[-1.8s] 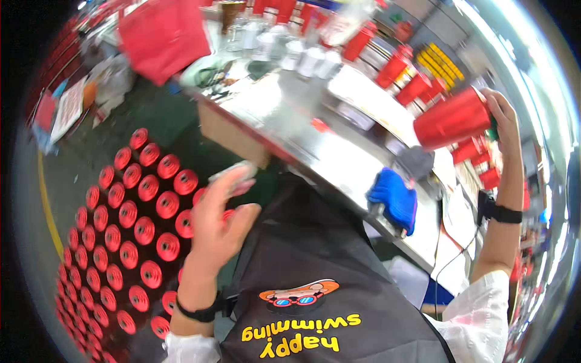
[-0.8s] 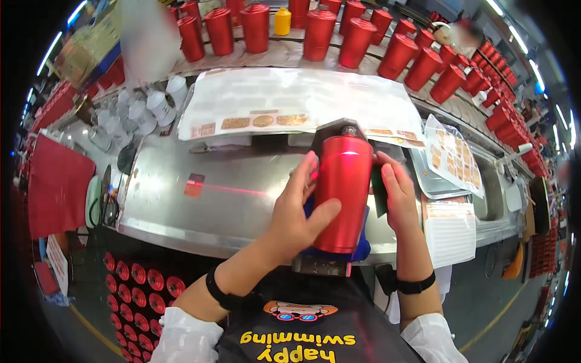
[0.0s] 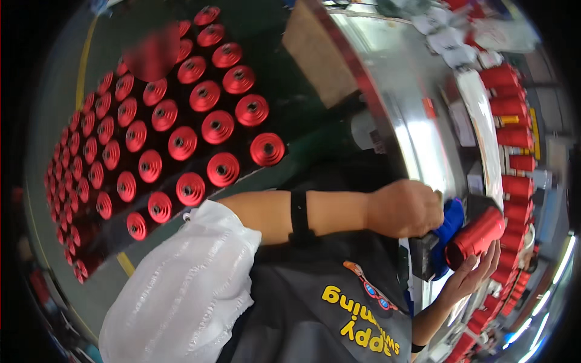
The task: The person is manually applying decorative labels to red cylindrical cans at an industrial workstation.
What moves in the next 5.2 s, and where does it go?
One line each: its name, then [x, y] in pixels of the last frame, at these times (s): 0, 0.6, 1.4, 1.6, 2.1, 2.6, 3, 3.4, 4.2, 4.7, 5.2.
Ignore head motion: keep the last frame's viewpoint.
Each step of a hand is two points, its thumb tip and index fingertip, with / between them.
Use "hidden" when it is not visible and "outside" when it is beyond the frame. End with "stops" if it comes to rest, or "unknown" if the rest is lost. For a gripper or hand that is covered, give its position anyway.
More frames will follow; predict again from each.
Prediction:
left hand: [430, 227]/[432, 220] [373, 145]/[369, 146] [390, 147]/[385, 133] [395, 156]/[392, 138] [410, 145]/[406, 141] [396, 123]/[387, 122] [389, 127]/[387, 124] [392, 132]/[389, 129] [392, 120]/[384, 108] [393, 120]/[393, 111] [394, 121]/[392, 109]
right hand: [475, 255]/[494, 240] [403, 188]/[424, 155] [410, 191]/[434, 158] unknown

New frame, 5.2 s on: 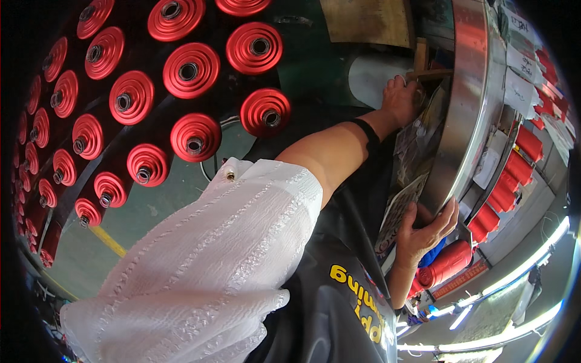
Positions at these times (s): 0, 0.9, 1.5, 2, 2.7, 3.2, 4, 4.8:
long white decal strip: hidden hidden hidden hidden [417, 100] hidden hidden [331, 200]
left hand: [417, 103]/[421, 90] [412, 104]/[414, 89] [414, 107]/[411, 88] [406, 99]/[410, 86] [404, 99]/[408, 90] [419, 106]/[419, 99] [414, 73]/[407, 60] [292, 362]/[407, 307]

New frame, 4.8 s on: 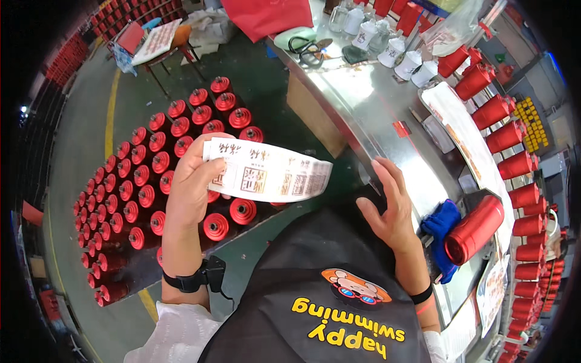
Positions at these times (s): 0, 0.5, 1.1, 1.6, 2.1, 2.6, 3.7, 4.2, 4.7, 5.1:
long white decal strip: [266, 171] [399, 131] [411, 118] [500, 351] [460, 331] [475, 341] stops
sheet of gold decals: [491, 292] [491, 292] [491, 292] [491, 292] [491, 292] [491, 289] [480, 284] stops
small gold decal piece: hidden hidden hidden hidden [506, 262] [506, 262] [506, 262] [503, 253] [499, 250] [508, 249]
left hand: [224, 158]/[234, 136] [333, 86]/[342, 71] [357, 68]/[363, 59] [430, 153]/[432, 148] [420, 169]/[418, 171] [421, 175]/[418, 177] [425, 175]/[418, 179] [420, 179]/[412, 181] stops
right hand: [361, 201]/[377, 163] [439, 176]/[442, 175] [436, 181]/[440, 179] [482, 359]/[487, 355] [469, 332]/[463, 335] [490, 318]/[491, 320] [499, 291]/[497, 286] [490, 254]/[497, 245] [490, 250]/[492, 249] [502, 246]/[503, 247]

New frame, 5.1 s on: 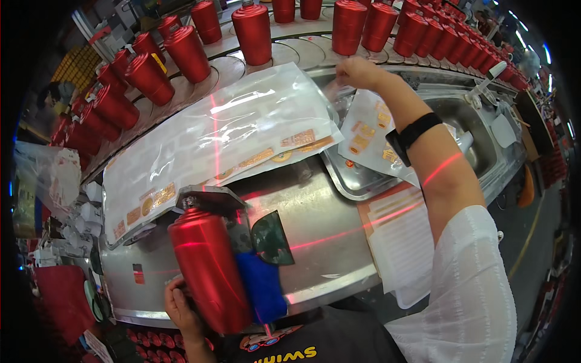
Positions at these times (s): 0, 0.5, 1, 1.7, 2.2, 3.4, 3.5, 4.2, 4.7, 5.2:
sheet of gold decals: [374, 136] [374, 136] [374, 136] [403, 140] [404, 130] [390, 150] [387, 149] [413, 151] [396, 131] [380, 133]
small gold decal piece: [334, 91] [366, 103] hidden hidden hidden hidden hidden hidden hidden hidden
left hand: [175, 289]/[184, 281] [176, 287]/[184, 280] [177, 287]/[185, 281] [176, 281]/[183, 275] [178, 281]/[184, 274] [349, 275]/[345, 256] [360, 258]/[355, 245] [364, 150]/[359, 134] [354, 129]/[335, 115] [367, 140]/[337, 128]
right hand: [337, 83]/[341, 79] [366, 103]/[368, 96] [404, 95]/[411, 89] [447, 146]/[438, 143] [451, 158]/[442, 146] [429, 180]/[421, 160] [428, 180]/[420, 160] [425, 183]/[420, 160] [411, 159]/[404, 145] [396, 159]/[385, 150]

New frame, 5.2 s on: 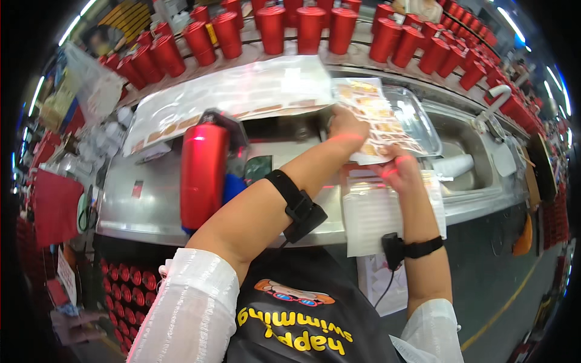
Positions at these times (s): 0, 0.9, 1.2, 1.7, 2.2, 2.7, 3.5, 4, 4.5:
red metal bottle: [203, 176] [217, 177] [215, 178] [223, 176] [211, 176] stops
dark green scraper: [259, 168] [262, 180] [267, 179] [296, 153] hidden hidden hidden hidden hidden
sheet of gold decals: [372, 118] [361, 125] [361, 125] [361, 125] [361, 125] [361, 125] [366, 130] [359, 123] [359, 121]
left hand: [361, 124]/[339, 111] [220, 231]/[191, 178] [220, 230]/[191, 176] [232, 230]/[198, 173] [222, 231]/[187, 174] [208, 225]/[179, 175] [204, 227]/[178, 177] [210, 225]/[181, 175] [213, 225]/[183, 176]
right hand: [385, 146]/[378, 138] [274, 194]/[260, 168] [282, 192]/[271, 165] [309, 163]/[295, 155] [413, 152]/[405, 145] [432, 174]/[426, 163] [410, 160]/[424, 169] [375, 173]/[366, 161] [362, 170]/[359, 165]

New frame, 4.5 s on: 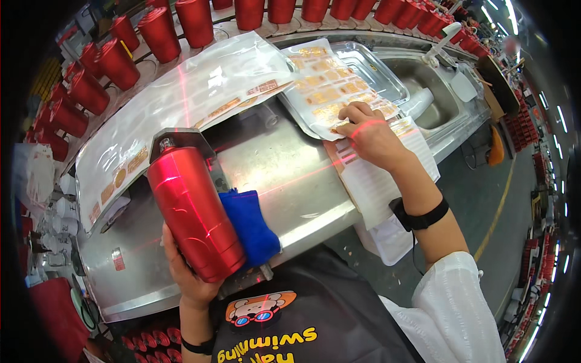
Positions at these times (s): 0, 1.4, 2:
red metal bottle: [195, 212] [178, 222] [154, 253]
left hand: [223, 261]/[164, 225] [196, 266]/[149, 235] [176, 270]/[152, 250]
right hand: [348, 138]/[343, 133] [424, 115]/[416, 102] [425, 117]/[416, 105]

